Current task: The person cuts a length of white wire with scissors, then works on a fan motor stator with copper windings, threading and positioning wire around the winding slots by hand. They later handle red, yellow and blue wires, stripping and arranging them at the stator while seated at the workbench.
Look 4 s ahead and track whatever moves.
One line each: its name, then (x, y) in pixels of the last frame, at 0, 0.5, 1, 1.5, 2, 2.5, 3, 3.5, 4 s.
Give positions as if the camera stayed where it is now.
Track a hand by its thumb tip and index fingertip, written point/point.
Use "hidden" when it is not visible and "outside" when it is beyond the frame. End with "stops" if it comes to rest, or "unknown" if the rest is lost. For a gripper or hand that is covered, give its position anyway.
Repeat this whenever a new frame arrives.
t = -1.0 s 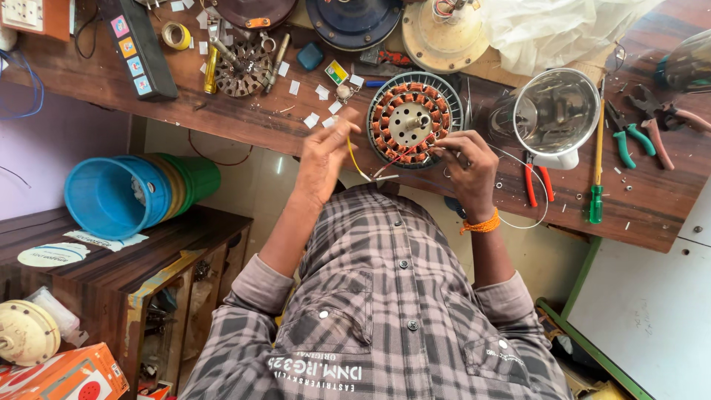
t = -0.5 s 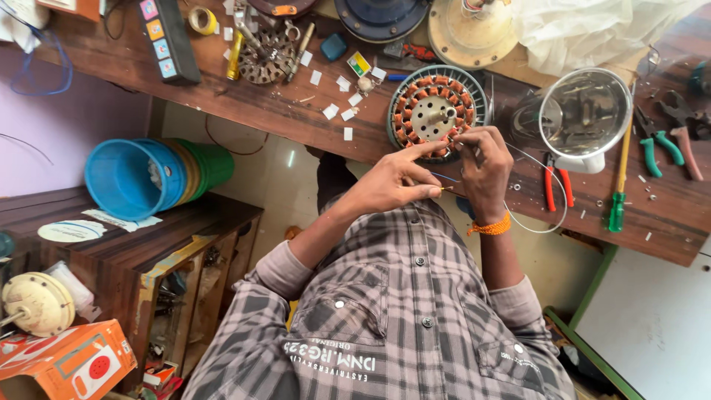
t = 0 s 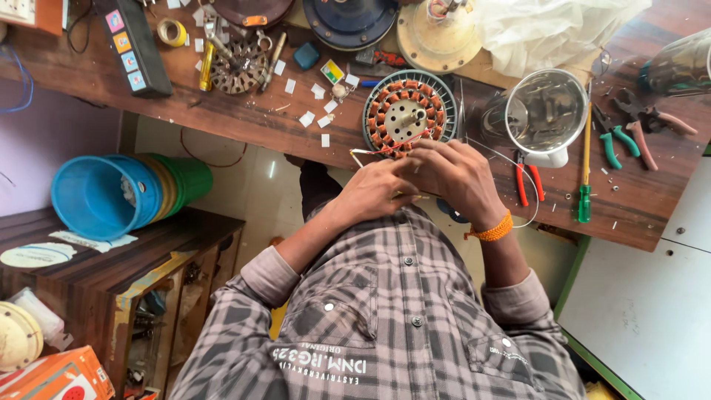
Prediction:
yellow wire with white sleeve: (407, 166) (392, 138) (392, 140) (421, 143) (421, 147) (423, 146) (432, 147) stops
left hand: (412, 203)/(415, 196) (389, 143)/(391, 138) (388, 142)/(391, 134) (422, 149)/(430, 135) (425, 153)/(430, 145) (430, 153)/(433, 145) (430, 152)/(433, 142) stops
right hand: (430, 172)/(422, 154) (432, 153)/(433, 145) (431, 143)/(430, 134) (432, 157)/(437, 151) (446, 168)/(449, 167) (451, 163)/(459, 152) (446, 156)/(453, 153) (455, 153)/(464, 160) (446, 156)/(451, 152)

